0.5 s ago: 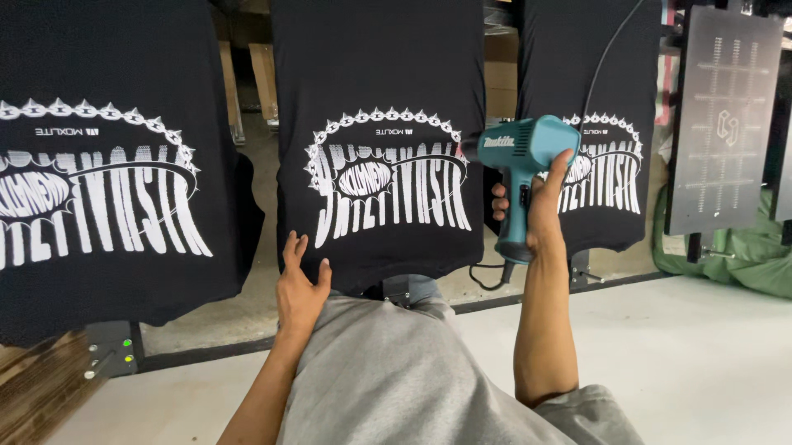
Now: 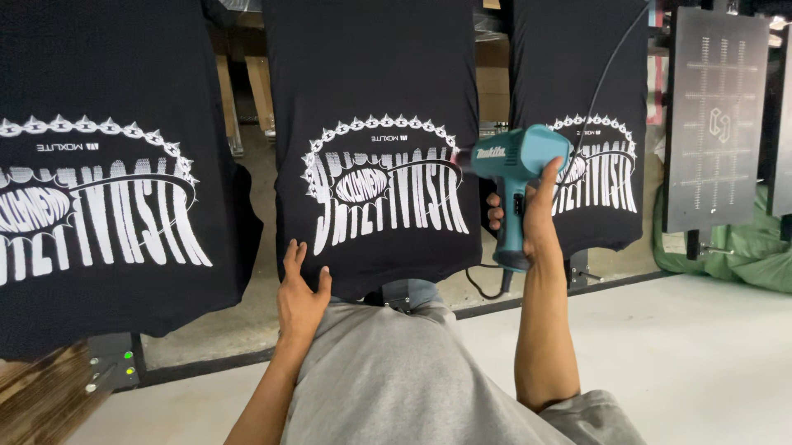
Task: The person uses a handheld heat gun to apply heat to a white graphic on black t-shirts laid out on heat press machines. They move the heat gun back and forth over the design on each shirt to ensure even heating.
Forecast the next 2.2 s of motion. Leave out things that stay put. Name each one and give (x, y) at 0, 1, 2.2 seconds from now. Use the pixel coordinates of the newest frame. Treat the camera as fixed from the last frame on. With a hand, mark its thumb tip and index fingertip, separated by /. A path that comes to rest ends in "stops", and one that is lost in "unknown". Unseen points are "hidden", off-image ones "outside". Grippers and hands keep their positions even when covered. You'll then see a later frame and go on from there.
teal Makita heat gun: (514, 174) (518, 203) (522, 269)
left hand: (325, 277)/(295, 246) (328, 278)/(297, 246) (322, 291)/(290, 261)
right hand: (563, 166)/(493, 186) (561, 197)/(498, 217) (569, 264)/(502, 275)

